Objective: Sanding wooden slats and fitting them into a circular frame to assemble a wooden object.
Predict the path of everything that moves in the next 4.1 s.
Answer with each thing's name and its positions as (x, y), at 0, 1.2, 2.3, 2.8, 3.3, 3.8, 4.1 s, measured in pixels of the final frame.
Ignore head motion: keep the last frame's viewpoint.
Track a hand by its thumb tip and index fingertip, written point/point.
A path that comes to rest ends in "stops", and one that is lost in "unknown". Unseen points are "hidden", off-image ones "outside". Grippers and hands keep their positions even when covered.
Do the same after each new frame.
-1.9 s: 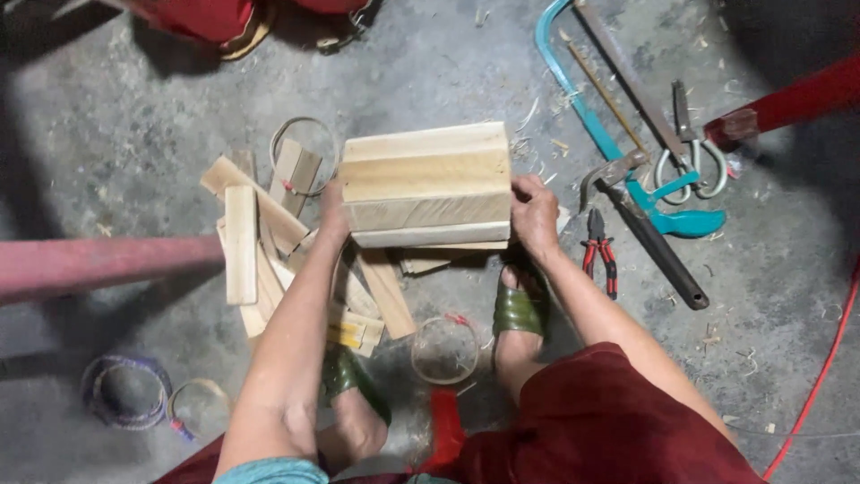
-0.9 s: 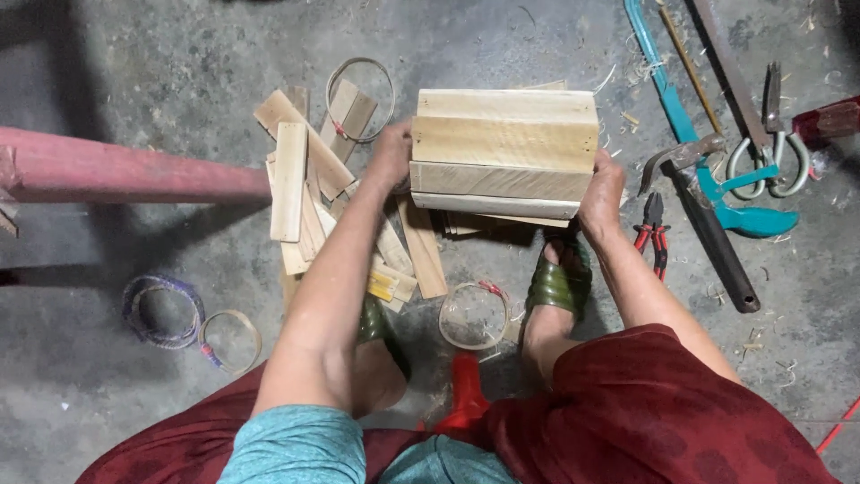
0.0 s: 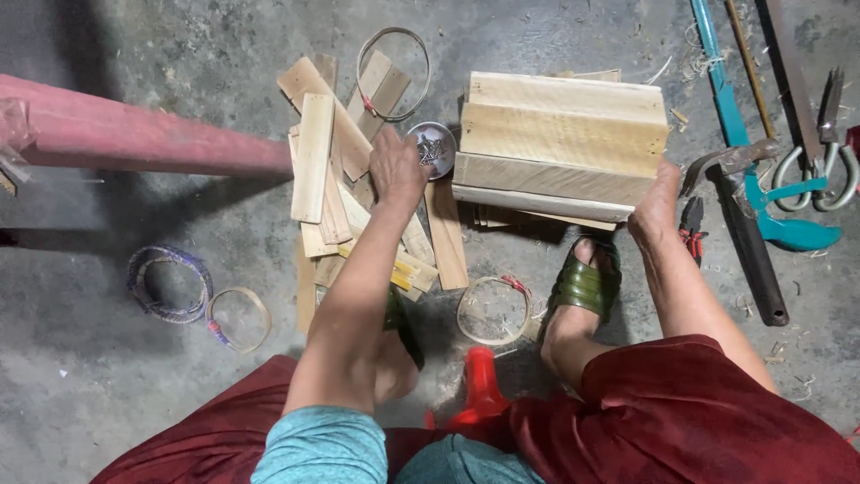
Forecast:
wooden slat barrel: (560, 148) (578, 143) (581, 149) (580, 151) (576, 150) (571, 151) (539, 139)
left hand: (429, 166)/(413, 142) (404, 145)/(412, 152) (427, 152)/(425, 154) (418, 139)/(415, 135) (423, 151)/(421, 146) (415, 137)/(415, 129) (400, 131)/(397, 117)
right hand: (659, 153)/(643, 151) (646, 163)/(639, 156) (669, 158)/(652, 153) (667, 160)/(651, 155) (663, 158)/(650, 153) (660, 154)/(647, 150) (609, 156)/(618, 143)

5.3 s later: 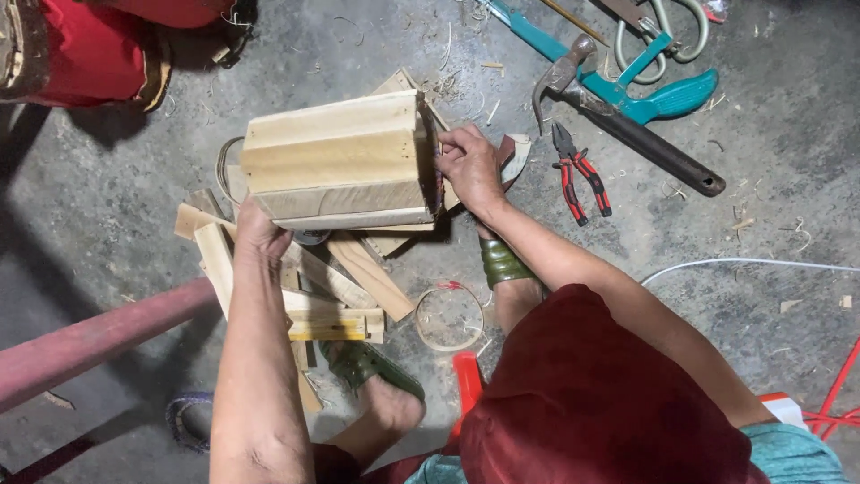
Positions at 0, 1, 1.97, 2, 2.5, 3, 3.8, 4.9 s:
wooden slat barrel: (339, 160) (330, 164) (328, 152) (328, 152) (326, 152) (333, 182) (335, 189) (336, 167)
left hand: (257, 177)/(247, 165) (233, 166)/(228, 161) (460, 214)/(463, 208) (464, 210)/(464, 204) (446, 186)/(448, 180) (446, 191)/(446, 184) (446, 210)/(445, 191) (467, 223)/(454, 206)
right hand: (433, 160)/(437, 137) (427, 161)/(430, 147) (429, 153)/(433, 141) (430, 154)/(433, 142) (432, 154)/(432, 141) (451, 159)/(447, 157) (424, 153)/(417, 146) (439, 134)/(434, 126)

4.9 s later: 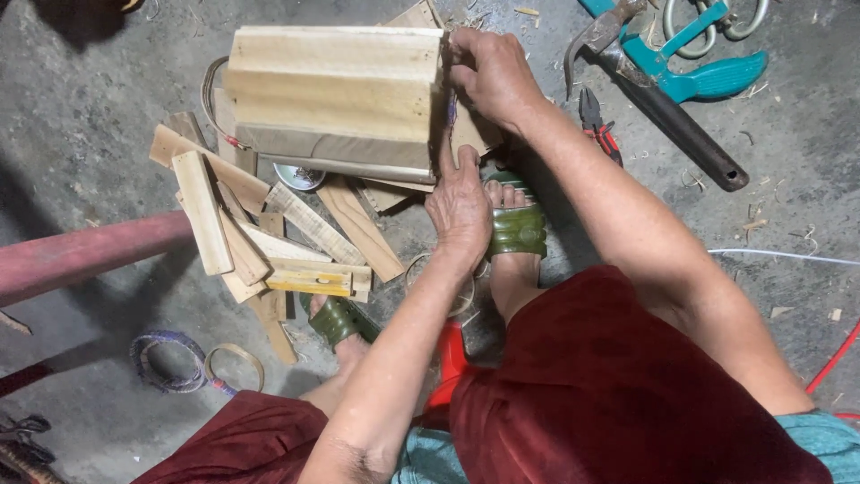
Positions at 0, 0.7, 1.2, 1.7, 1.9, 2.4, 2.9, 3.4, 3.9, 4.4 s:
wooden slat barrel: (339, 102) (323, 75) (321, 76) (316, 75) (314, 76) (325, 74) (328, 77) (332, 72) stops
left hand: (480, 182)/(469, 161) (437, 167)/(426, 138) (422, 160)/(417, 146) (418, 146)/(417, 143) (413, 146)/(426, 170) (432, 204)/(431, 199) (431, 186)/(429, 175) (432, 139)/(453, 146) (437, 132)/(440, 127) (436, 138)/(460, 150)
right hand: (460, 75)/(456, 64) (447, 73)/(446, 68) (438, 87)/(438, 82) (440, 82)/(437, 78) (448, 85)/(439, 75) (442, 83)/(441, 78) (443, 79)/(443, 75) (447, 78)/(446, 73) (448, 81)/(444, 70) (457, 85)/(442, 62)

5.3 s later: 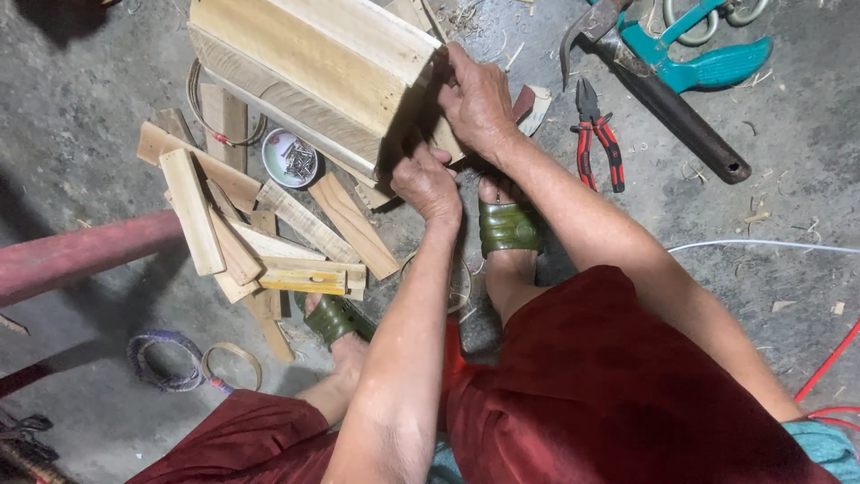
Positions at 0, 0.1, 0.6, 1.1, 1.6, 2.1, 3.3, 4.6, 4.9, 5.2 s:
wooden slat barrel: (316, 74) (316, 73) (315, 76) (314, 75) (321, 75) (327, 75) (334, 80) stops
claw hammer with black handle: (654, 93) (654, 93) (654, 93) (654, 93) (654, 93) (654, 93) (509, 159) (487, 151) (489, 152) (498, 143)
left hand: (422, 150)/(446, 157) (422, 149)/(446, 154) (424, 144)/(439, 145) (426, 132)/(431, 127) (427, 136)/(446, 142) (423, 126)/(428, 127) (425, 137)/(451, 145) (428, 140)/(434, 144) (425, 138)/(431, 141) (423, 130)/(442, 143)
right hand: (431, 79)/(435, 76) (431, 80)/(435, 77) (430, 80)/(433, 74) (434, 82)/(433, 73) (436, 84)/(438, 76) (567, 64)/(575, 43) (498, 170)/(496, 129) (477, 162)/(473, 123) (482, 163)/(478, 127) (491, 152)/(491, 120)

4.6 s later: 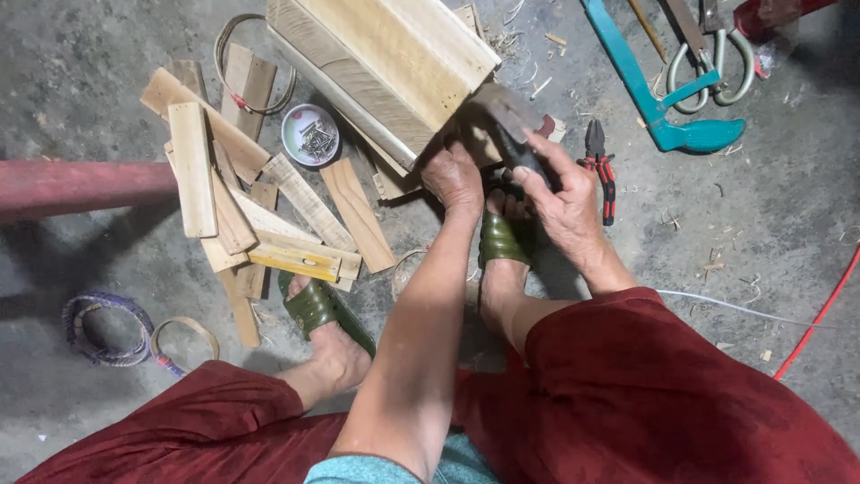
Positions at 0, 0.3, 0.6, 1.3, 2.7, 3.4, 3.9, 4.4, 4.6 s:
claw hammer with black handle: (529, 161) (529, 163) (532, 159) (608, 157) (602, 153) (529, 167) (524, 164) (518, 168) (517, 162)
left hand: (453, 145)/(455, 150) (452, 142)/(454, 146) (453, 134)/(467, 150) (456, 141)/(461, 149) (459, 141)/(478, 154) (454, 154)/(457, 157) (453, 149)/(453, 150) stops
right hand: (515, 170)/(521, 134) (517, 172)/(522, 139) (522, 165)/(528, 137) (591, 150)/(606, 119) (575, 147)/(605, 126) (509, 171)/(506, 138) (510, 165)/(509, 137) (500, 166)/(496, 137) (503, 166)/(501, 135)

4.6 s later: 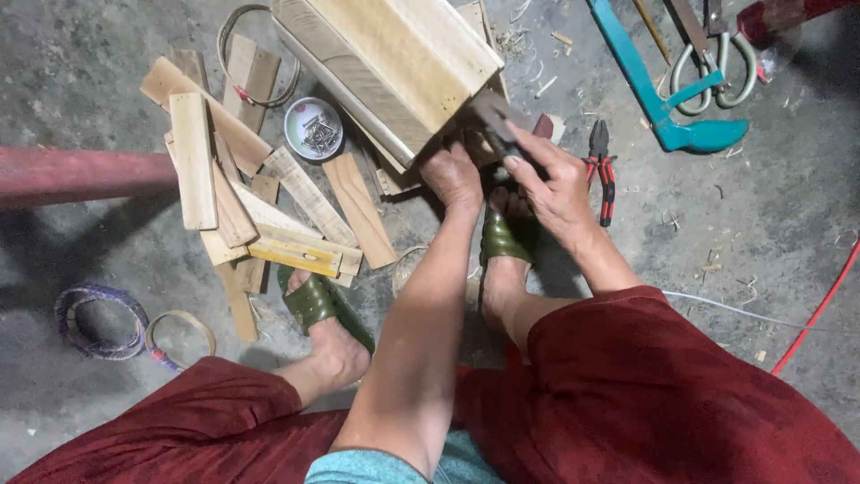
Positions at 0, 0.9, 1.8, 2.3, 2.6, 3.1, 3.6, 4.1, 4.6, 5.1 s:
claw hammer with black handle: (524, 157) (528, 158) (520, 163) (562, 170) (568, 170) (631, 153) (623, 154) stops
left hand: (455, 140)/(454, 144) (452, 141)/(460, 154) (452, 141)/(454, 147) (459, 136)/(475, 144) (460, 137)/(479, 145) (461, 138)/(465, 133) (459, 142)/(473, 153) (458, 138)/(464, 146) (459, 141)/(472, 148) (451, 136)/(460, 145)
right hand: (509, 161)/(508, 129) (509, 160)/(510, 132) (500, 160)/(499, 129) (551, 176)/(549, 164) (564, 169)/(570, 144) (619, 136)/(638, 100) (482, 117)/(488, 130) (470, 121)/(481, 135) (479, 120)/(473, 119) (481, 120)/(480, 110)

